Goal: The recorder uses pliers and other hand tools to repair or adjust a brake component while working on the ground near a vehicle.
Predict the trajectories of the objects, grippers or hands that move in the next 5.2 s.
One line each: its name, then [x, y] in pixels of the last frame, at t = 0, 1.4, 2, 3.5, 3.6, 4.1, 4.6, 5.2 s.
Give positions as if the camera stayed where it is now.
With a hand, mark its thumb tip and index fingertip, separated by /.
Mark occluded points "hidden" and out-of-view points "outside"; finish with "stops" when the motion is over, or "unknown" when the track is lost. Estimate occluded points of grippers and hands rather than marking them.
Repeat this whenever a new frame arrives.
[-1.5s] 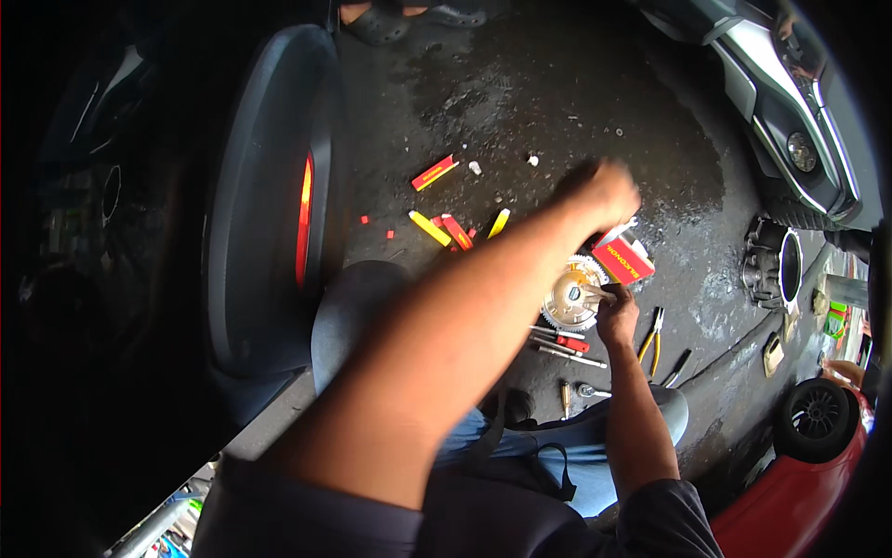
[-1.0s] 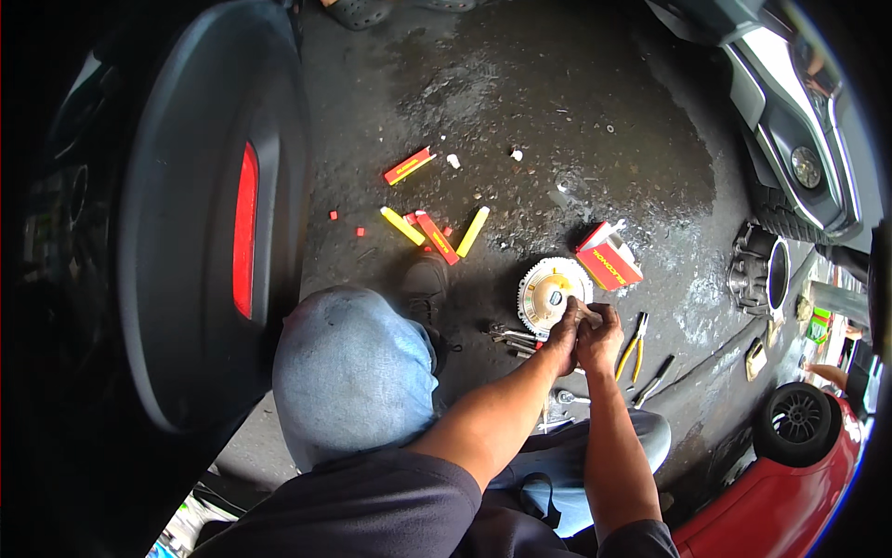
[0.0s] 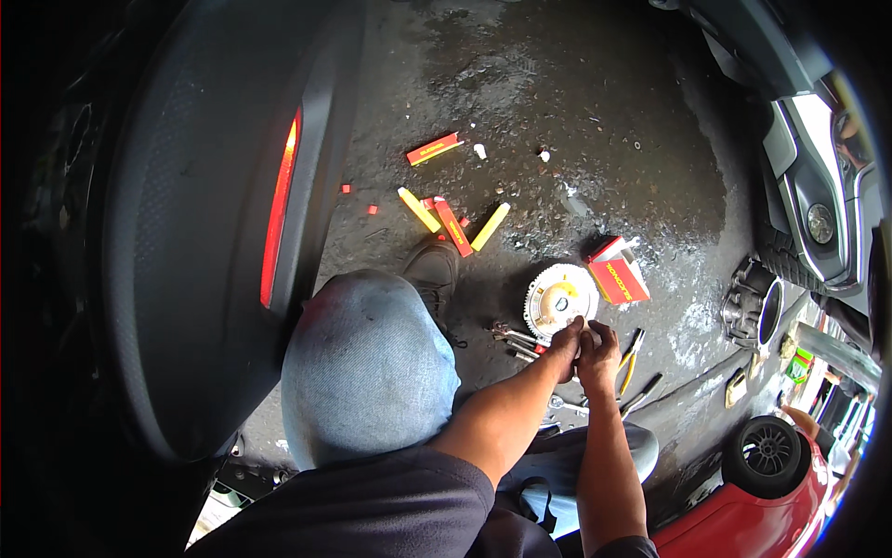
small translucent squeeze tube: [591, 333] [592, 333] [594, 334] [590, 318] [588, 314] [589, 315] [581, 313] [581, 310]
left hand: [581, 315]/[593, 325] [584, 314]/[597, 325] [587, 314]/[598, 332] [629, 227]/[601, 226] [675, 184]/[633, 162] [722, 203]/[673, 170] [701, 218]/[659, 189] [696, 217]/[659, 182]
right hand: [589, 333]/[592, 324] [587, 333]/[596, 320] [591, 332]/[598, 323] [589, 326]/[598, 310] [588, 322]/[598, 306] [590, 323]/[599, 308] [583, 321]/[590, 306] [584, 318]/[592, 302]

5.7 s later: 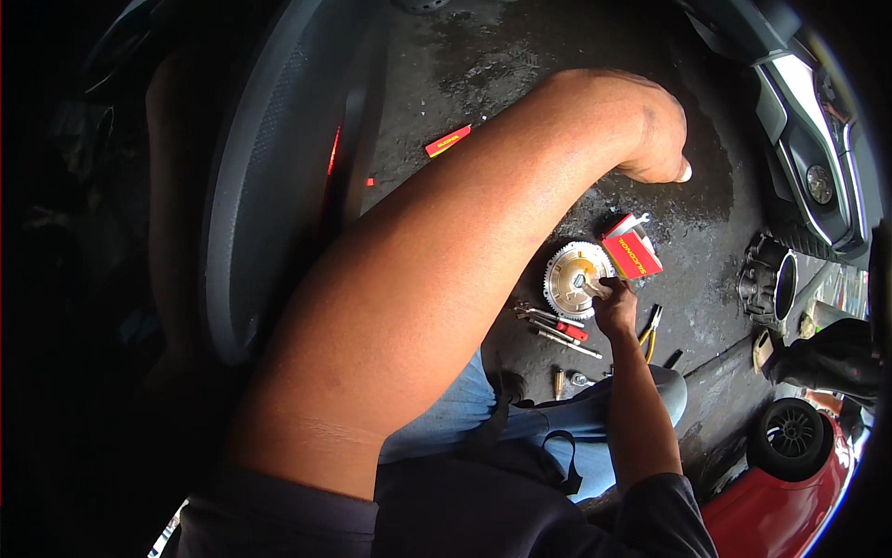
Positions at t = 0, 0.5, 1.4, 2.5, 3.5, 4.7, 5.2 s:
small translucent squeeze tube: [598, 289] [604, 291] [601, 293] [603, 292] [613, 301] [616, 310] [615, 308]
right hand: [601, 297]/[607, 282] [607, 298]/[612, 283] [603, 301]/[606, 285] [604, 299]/[610, 284] [615, 309]/[622, 293] stops

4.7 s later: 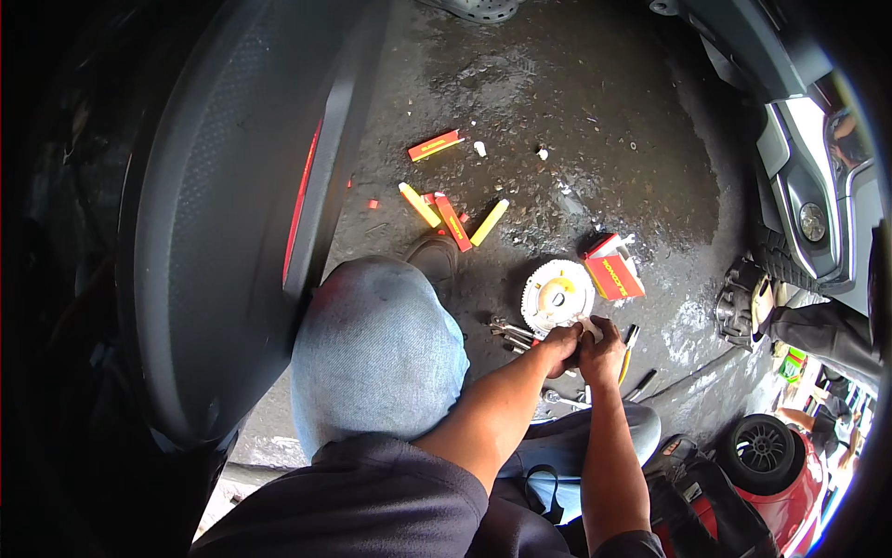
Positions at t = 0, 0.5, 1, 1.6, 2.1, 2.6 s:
small translucent squeeze tube: [591, 328] [591, 327] [587, 326] [586, 323] [578, 323] [570, 317]
left hand: [583, 323]/[593, 332] [585, 318]/[593, 332] [582, 317]/[593, 330] [582, 319]/[591, 333] [579, 320]/[585, 331] [554, 359]/[554, 361]
right hand: [590, 332]/[595, 319] [588, 329]/[594, 316] [584, 322]/[590, 320] [586, 326]/[590, 316] [579, 323]/[581, 315] [573, 336]/[576, 313]

